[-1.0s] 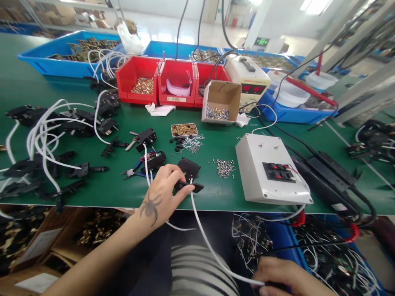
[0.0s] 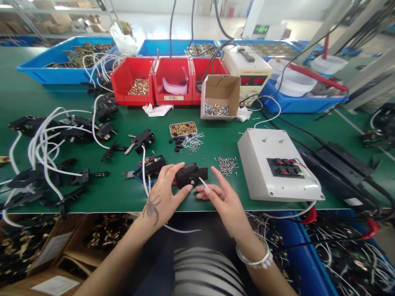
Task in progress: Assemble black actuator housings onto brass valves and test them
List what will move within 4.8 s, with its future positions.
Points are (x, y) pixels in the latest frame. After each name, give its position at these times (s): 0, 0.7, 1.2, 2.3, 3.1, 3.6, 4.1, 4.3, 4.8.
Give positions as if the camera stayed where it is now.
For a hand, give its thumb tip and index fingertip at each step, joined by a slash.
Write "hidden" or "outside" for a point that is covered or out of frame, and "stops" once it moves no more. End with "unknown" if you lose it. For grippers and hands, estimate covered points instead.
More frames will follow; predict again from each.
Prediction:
black actuator housing with white cable: (191, 176) (231, 209) (236, 213) (242, 209) (243, 210) (247, 212) (247, 213) (246, 213) (242, 211)
left hand: (188, 183)/(185, 165) (221, 197)/(230, 193) (227, 204)/(234, 205) (204, 153)/(206, 156) (205, 161)/(210, 164) (237, 197)/(244, 200) (235, 201)/(244, 206) (238, 208)/(246, 214) (218, 174)/(220, 176)
right hand: (205, 186)/(209, 167) (233, 230)/(239, 184) (238, 228)/(229, 189) (236, 220)/(238, 199) (237, 219)/(242, 199) (242, 222)/(242, 198) (243, 218)/(242, 202) (240, 218)/(242, 201) (240, 216)/(237, 201)

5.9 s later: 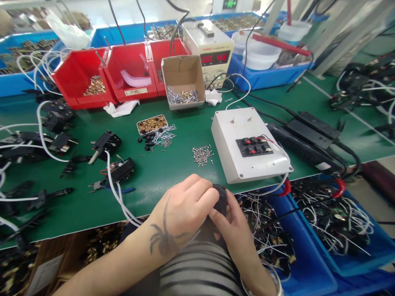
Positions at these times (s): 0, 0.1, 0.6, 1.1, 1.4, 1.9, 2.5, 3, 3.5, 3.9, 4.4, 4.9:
black actuator housing with white cable: (219, 200) (219, 200) (218, 197) (220, 196) (222, 195) (223, 196) (220, 197) (216, 198) (213, 197) (211, 196) (206, 200) (189, 187)
left hand: (214, 198)/(211, 209) (211, 194)/(209, 201) (192, 161)/(198, 163) (208, 206)/(212, 209) (208, 206)/(212, 208) (202, 184)/(202, 187) (188, 162)/(189, 166) (207, 205)/(214, 214) (210, 211)/(208, 216) (217, 218)/(210, 228) (199, 198)/(196, 177) (192, 186)/(185, 170)

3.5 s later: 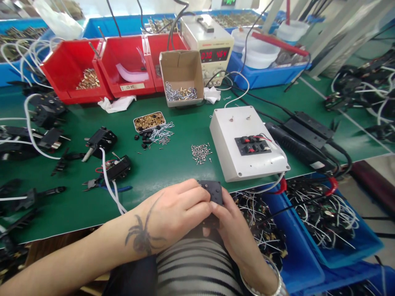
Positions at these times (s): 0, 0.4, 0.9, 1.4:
black actuator housing with white cable: (212, 196) (210, 195) (206, 199) (188, 185)
left hand: (210, 210)/(208, 215) (217, 216)/(209, 227) (198, 196)/(196, 175) (191, 184)/(184, 168)
right hand: (207, 201)/(205, 188) (204, 202)/(202, 187) (204, 201)/(201, 186) (286, 191)/(278, 194)

